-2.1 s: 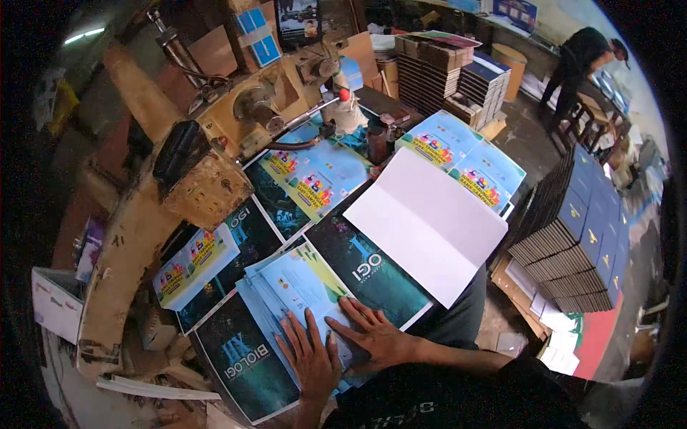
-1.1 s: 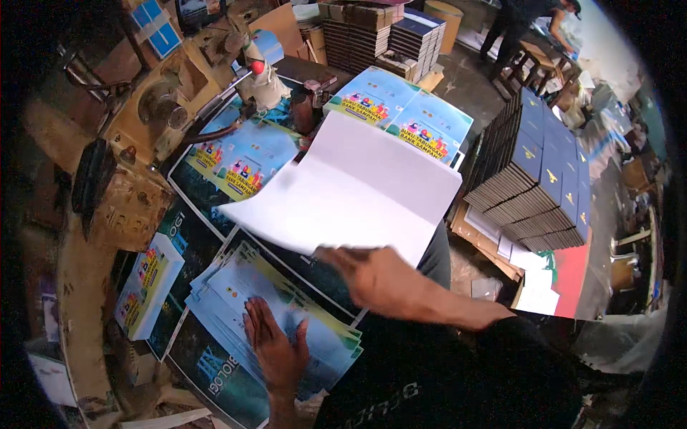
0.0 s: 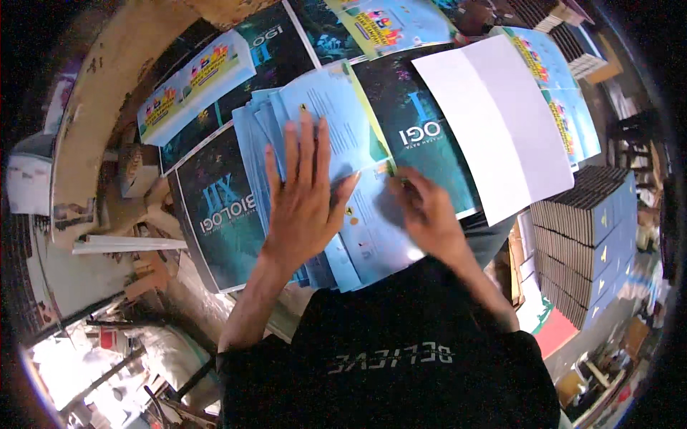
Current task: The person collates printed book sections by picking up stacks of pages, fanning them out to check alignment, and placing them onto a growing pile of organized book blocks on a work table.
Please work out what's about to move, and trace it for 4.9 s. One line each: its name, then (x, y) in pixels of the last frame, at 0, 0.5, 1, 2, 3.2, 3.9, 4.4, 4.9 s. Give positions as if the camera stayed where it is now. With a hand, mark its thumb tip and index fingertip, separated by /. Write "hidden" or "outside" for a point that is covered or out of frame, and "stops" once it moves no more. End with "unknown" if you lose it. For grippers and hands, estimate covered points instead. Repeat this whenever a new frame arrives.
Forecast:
blue cover sheet with white back: (349, 172) (335, 183) (330, 185) hidden hidden hidden hidden hidden
blue cover sheet with white back: (496, 123) (496, 123) (496, 123) (383, 152) (338, 178) hidden hidden hidden
blue cover sheet with white back: hidden hidden hidden (495, 120) (487, 111) (496, 115) (338, 180) (344, 180)
left hand: (343, 174)/(304, 126) (328, 159)/(305, 123) (300, 132)/(281, 99) (366, 194)/(321, 143) (362, 208)/(321, 157) (351, 196)/(333, 155) (348, 180)/(328, 139) (333, 155)/(322, 114)
right hand: (389, 199)/(398, 159) (362, 252)/(355, 189) (371, 238)/(351, 195) (441, 192)/(428, 167) (466, 165)/(469, 140) (474, 166)/(479, 136) (354, 241)/(382, 172) (358, 258)/(363, 185)

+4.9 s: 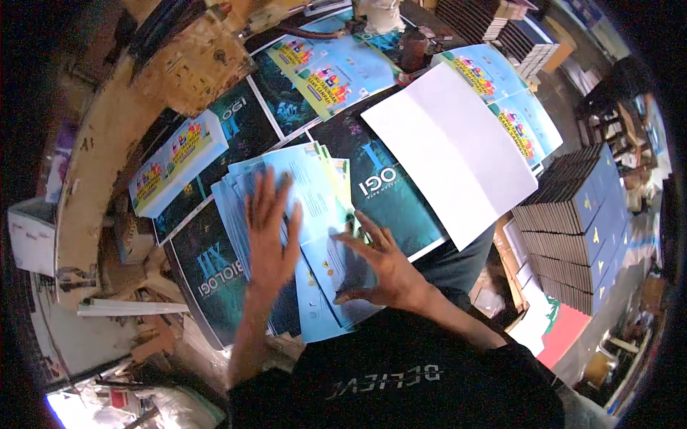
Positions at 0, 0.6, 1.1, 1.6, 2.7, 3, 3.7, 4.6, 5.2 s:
blue cover sheet with white back: (451, 150) (451, 150) (447, 137) (319, 231) hidden hidden hidden hidden hidden
blue cover sheet with white back: hidden hidden hidden (448, 144) (353, 193) (322, 233) hidden hidden hidden
blue cover sheet with white back: hidden hidden hidden hidden hidden hidden (449, 142) (453, 142) (324, 236)
left hand: (302, 215)/(288, 179) (329, 243)/(299, 203) (335, 250)/(302, 209) (350, 257)/(292, 210) (346, 249)/(306, 202) (338, 245)/(298, 207) (346, 245)/(305, 208) (336, 245)/(308, 209) (345, 245)/(306, 206)
right hand: (342, 304)/(334, 237) (346, 265)/(344, 218) (441, 196)/(428, 174) (412, 189)/(441, 152) (400, 227)/(385, 205) (403, 199)/(424, 163) (409, 197)/(434, 161) (442, 187)/(443, 162) (424, 181)/(447, 157)

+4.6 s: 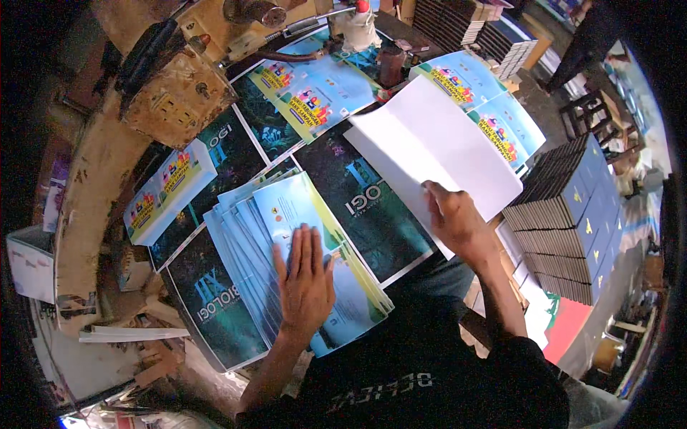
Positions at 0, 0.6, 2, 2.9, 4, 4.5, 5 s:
blue cover sheet with white back: (438, 156) (319, 256) hidden hidden hidden hidden hidden
blue cover sheet with white back: hidden (436, 159) (374, 220) (305, 260) hidden hidden hidden
blue cover sheet with white back: hidden hidden hidden hidden (428, 163) (428, 163) (444, 158)
left hand: (331, 263)/(303, 231) (340, 263)/(300, 227) (332, 257)/(299, 220) (304, 255)/(290, 223) (283, 213)/(259, 190) (350, 274)/(313, 228) (341, 271)/(301, 231)
right hand: (430, 200)/(430, 176) (412, 196)/(432, 171) (385, 225)/(393, 196) (326, 311)/(320, 262) (312, 335)/(301, 282) (349, 273)/(347, 217) (410, 206)/(415, 190)

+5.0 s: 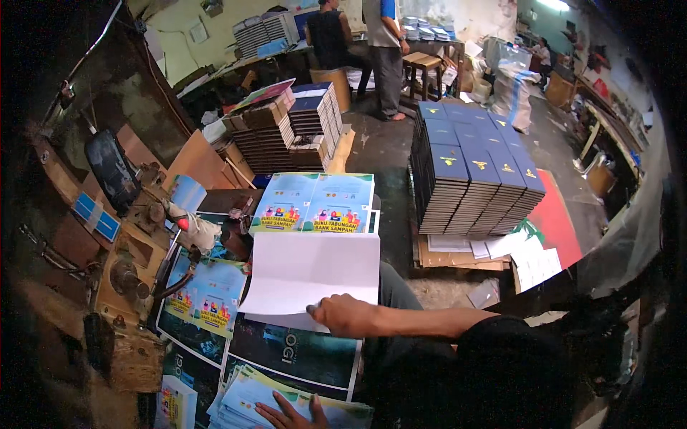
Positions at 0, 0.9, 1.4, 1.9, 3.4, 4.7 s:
stack of folded blue covers: (288, 405) (288, 405) (288, 405) (288, 405) (287, 382) (282, 410)
blue cover sheet with white back: (313, 276) (310, 403) hidden hidden hidden hidden
blue cover sheet with white back: hidden (314, 281) (290, 396) (294, 404) hidden hidden
left hand: (320, 399)/(273, 395) (323, 405)/(274, 396) (285, 404)/(246, 398) (285, 416)/(257, 410) (268, 393)/(258, 398) outside/(248, 415)
right hand: (319, 328)/(314, 314) (328, 334)/(324, 309) (324, 394)/(312, 381) (361, 421)/(306, 401) (306, 396)/(296, 333) (313, 404)/(255, 393)

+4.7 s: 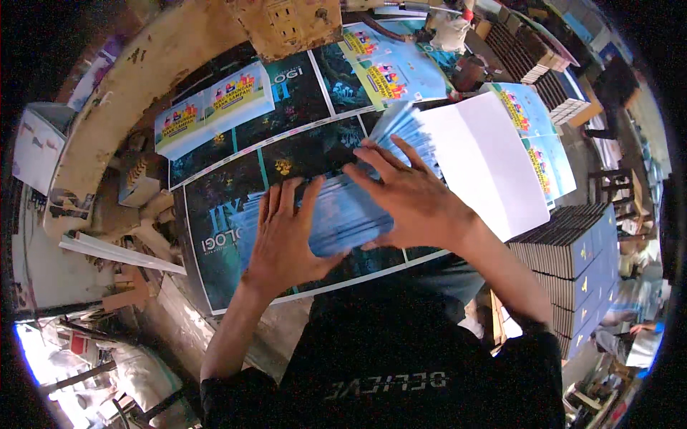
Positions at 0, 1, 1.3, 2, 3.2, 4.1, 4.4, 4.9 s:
stack of folded blue covers: (341, 209) (340, 216) (339, 220) (331, 215) (338, 212) (328, 226) (333, 225) (347, 219)
left hand: (335, 249)/(314, 177) (337, 250)/(304, 190) (326, 250)/(308, 199) (330, 232)/(306, 208) (291, 241)/(257, 219) (253, 273)/(226, 233) (266, 285)/(231, 248) (280, 266)/(226, 230)
right hand: (376, 239)/(353, 170) (356, 239)/(334, 178) (355, 246)/(337, 186) (350, 241)/(340, 197) (408, 213)/(395, 167) (392, 221)/(363, 171) (361, 225)/(337, 176) (284, 258)/(299, 199)

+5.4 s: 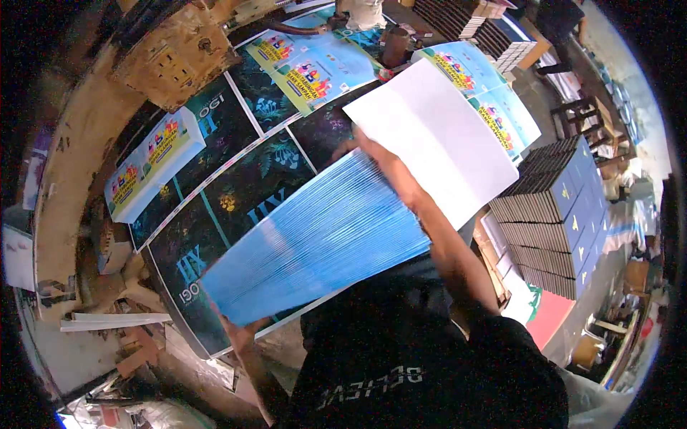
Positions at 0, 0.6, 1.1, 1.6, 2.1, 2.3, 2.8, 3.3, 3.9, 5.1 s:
stack of folded blue covers: (317, 241) (312, 230) (313, 245) (319, 244) (318, 256) (311, 238) (302, 241) (306, 241) (305, 245) (296, 239)
left hand: (258, 302)/(205, 284) (269, 287)/(221, 282) (265, 287)/(209, 278) (257, 293)/(226, 281) (262, 285)/(236, 275) (259, 280)/(231, 271) (225, 279)/(189, 262) (306, 265)/(277, 225) (304, 267)/(280, 230) (308, 255)/(282, 240)
right hand: (363, 127)/(348, 148) (408, 155)/(371, 161) (393, 253)/(382, 189) (397, 238)/(389, 179) (332, 305)/(291, 220) (343, 261)/(306, 208) (335, 250)/(293, 202) (333, 252)/(295, 207) (314, 281)/(281, 207) (286, 239)/(304, 222)

